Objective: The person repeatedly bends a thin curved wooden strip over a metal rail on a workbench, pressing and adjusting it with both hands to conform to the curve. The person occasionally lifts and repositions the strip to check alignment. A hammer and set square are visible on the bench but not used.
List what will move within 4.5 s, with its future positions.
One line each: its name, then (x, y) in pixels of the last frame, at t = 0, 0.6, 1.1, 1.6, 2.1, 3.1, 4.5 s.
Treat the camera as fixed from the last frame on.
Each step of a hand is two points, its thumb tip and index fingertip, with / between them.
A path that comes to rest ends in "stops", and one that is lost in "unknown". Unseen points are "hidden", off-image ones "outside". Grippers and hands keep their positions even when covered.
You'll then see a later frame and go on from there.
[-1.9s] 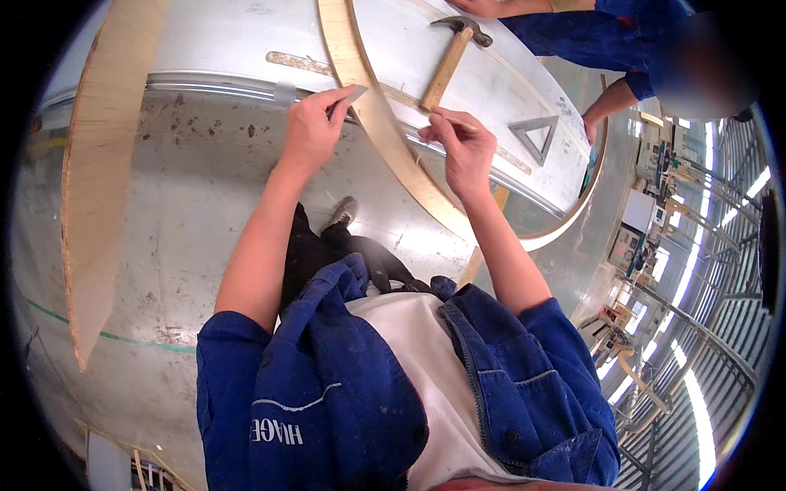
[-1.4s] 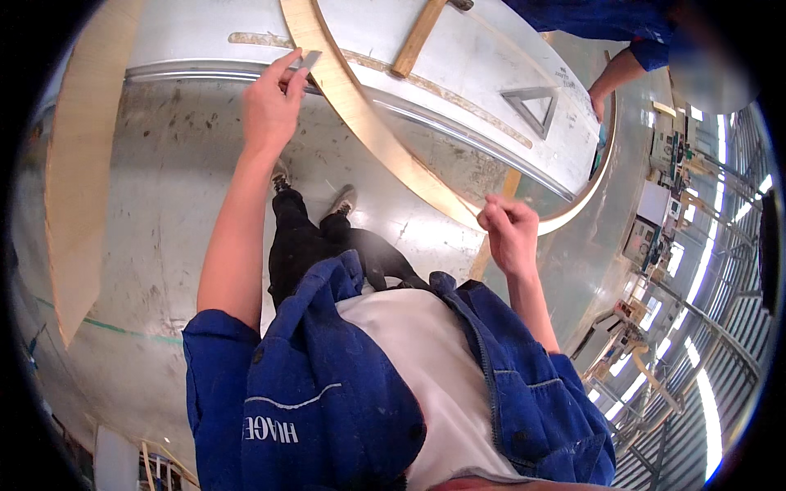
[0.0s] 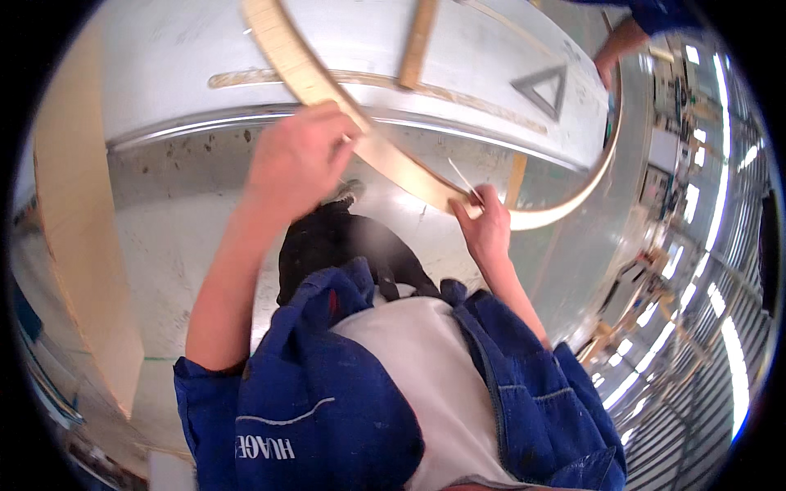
curved wooden strip: (452, 200) (479, 209) (441, 187) (437, 181) (436, 175) (434, 179) (445, 188)
small metal blade: hidden (350, 84) (309, 77) hidden hidden hidden hidden
thin pale edge trimming: (464, 179) (506, 235) (414, 244) (395, 240) (395, 240) hidden hidden
left hand: (349, 140)/(348, 135) (339, 88)/(329, 87) (293, 64)/(298, 62) (295, 55)/(322, 72) (314, 49)/(339, 73) (277, 6)/(302, 31) (297, 49)/(319, 56)
right hand: (455, 202)/(473, 195) (491, 228)/(491, 224) (400, 252)/(400, 253) (422, 163)/(419, 153) (438, 152)/(427, 140) (439, 152)/(427, 142) (436, 154)/(424, 146)

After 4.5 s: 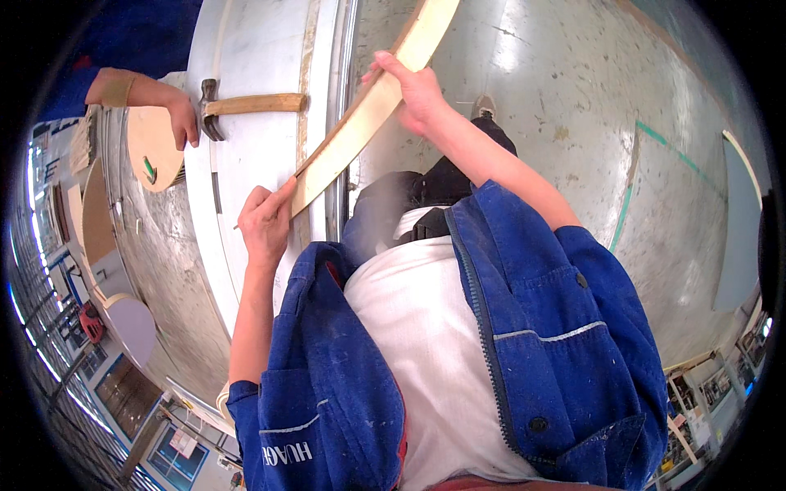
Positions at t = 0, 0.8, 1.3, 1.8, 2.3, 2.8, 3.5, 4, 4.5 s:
left hand: (289, 197)/(292, 180) (296, 193)/(304, 175) (316, 183)/(326, 163) (315, 171)/(325, 149) (320, 169)/(331, 147) (317, 169)/(327, 147) (328, 169)/(338, 149) (314, 170)/(324, 147) (318, 173)/(329, 151)

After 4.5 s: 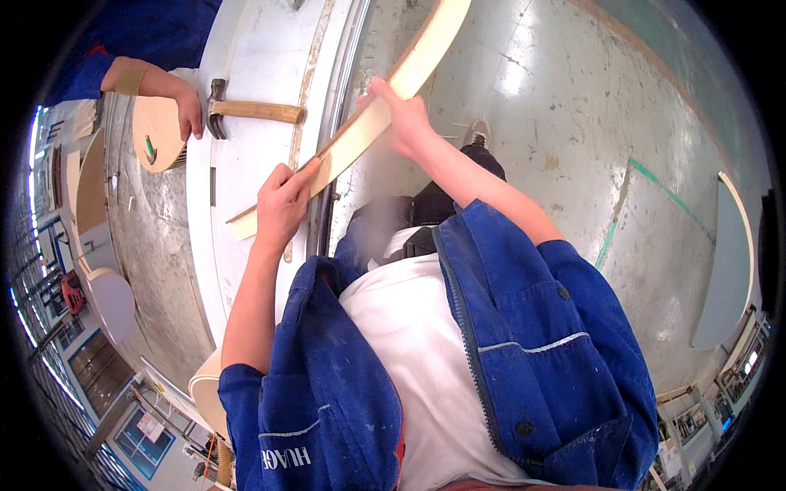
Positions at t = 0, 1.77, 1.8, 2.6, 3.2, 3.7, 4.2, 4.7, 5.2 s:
curved wooden strip: (424, 59) (424, 57) (423, 57) (426, 57) (404, 91) (395, 101) stops
small metal blade: hidden hidden hidden hidden hidden (227, 239) (245, 232) hidden hidden
left hand: (306, 179)/(318, 161) (306, 177)/(318, 156) (306, 176)/(317, 155) (313, 181)/(328, 164) (336, 210)/(334, 195) (240, 242)/(231, 229) (246, 238)/(244, 224) (252, 215)/(253, 204) (253, 212)/(256, 201)
right hand: (373, 78)/(369, 85) (374, 80)/(370, 88) (375, 79)/(370, 87) (375, 79)/(372, 88) (371, 109)/(372, 96) (366, 126)/(363, 118) (363, 128)/(363, 119) (369, 123)/(368, 115) (372, 124)/(368, 114)

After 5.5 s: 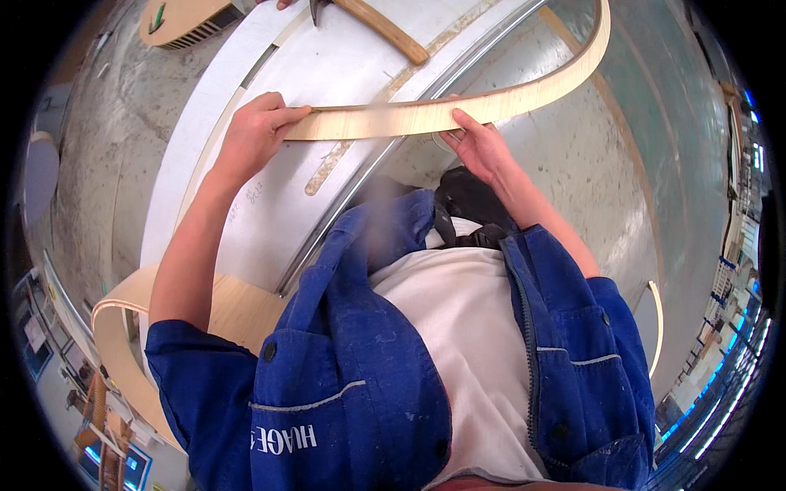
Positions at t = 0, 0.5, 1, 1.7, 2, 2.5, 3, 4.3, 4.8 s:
small metal blade: hidden hidden hidden hidden hidden hidden hidden (323, 131) (352, 128)
left hand: (290, 119)/(305, 108) (287, 120)/(299, 110) (286, 124)/(299, 112) (299, 122)/(308, 113) (294, 130)/(305, 119) (294, 120)/(304, 111) (303, 129)/(314, 118) (315, 141)/(323, 131) (326, 136)/(326, 121)

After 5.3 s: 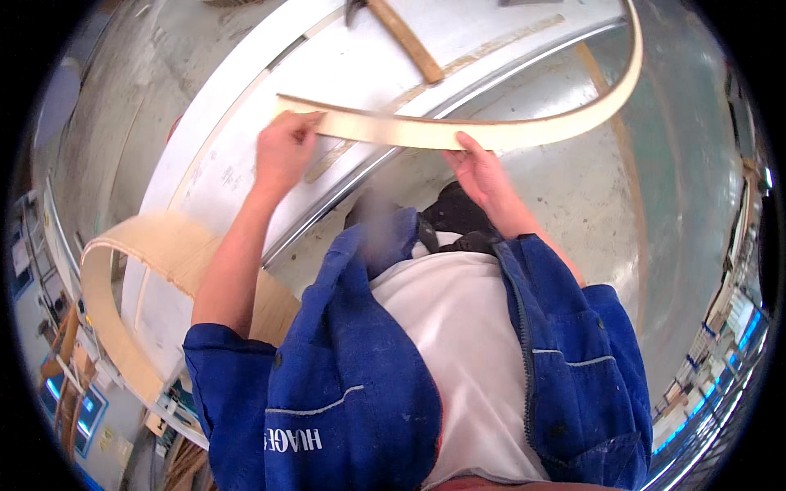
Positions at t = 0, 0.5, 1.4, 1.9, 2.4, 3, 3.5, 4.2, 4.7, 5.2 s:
curved wooden strip: (504, 135) (540, 121) (604, 90) (606, 62) (622, 48) (617, 36) (617, 31) (618, 36) (617, 44) (615, 57)
small metal blade: (384, 133) (410, 137) (594, 102) (623, 99) hidden hidden hidden hidden hidden hidden
left hand: (308, 130)/(310, 114) (409, 142)/(406, 139) (592, 107)/(590, 96) (627, 104)/(618, 99) (635, 62)/(633, 49) (621, 23)/(618, 13) (621, 22)/(615, 15) (624, 38)/(619, 27) (619, 67)/(615, 51) (617, 62)/(612, 51)
right hand: (459, 132)/(453, 125) (548, 110)/(541, 109) (629, 91)/(618, 86) (597, 27)/(585, 24) (616, 15)/(610, 13) outside outside outside outside (599, 9)/outside

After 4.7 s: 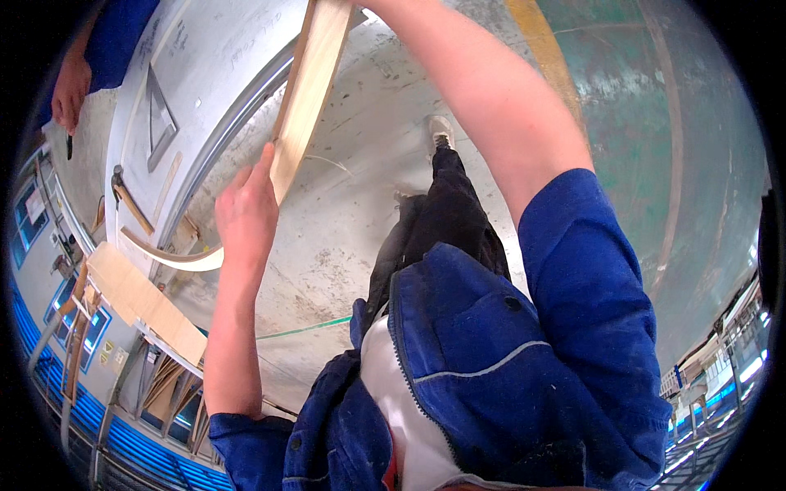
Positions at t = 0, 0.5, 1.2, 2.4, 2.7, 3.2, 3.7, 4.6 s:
curved wooden strip: (301, 110) (290, 142) (270, 172) (262, 189) (259, 195) (244, 216) (241, 209) (235, 215)
left hand: (261, 179)/(268, 145) (259, 171)/(264, 146) (259, 154)/(267, 126) (227, 222)/(238, 198) (232, 222)/(238, 201) (231, 219)/(239, 197) (230, 211)/(238, 190) (209, 240)/(217, 225)
right hand: outside (291, 39)/outside (278, 72)/(313, 19) (289, 47)/(308, 16) (289, 82)/(312, 65) (269, 146)/(255, 135) (257, 139)/(250, 135) (270, 115)/(256, 120)

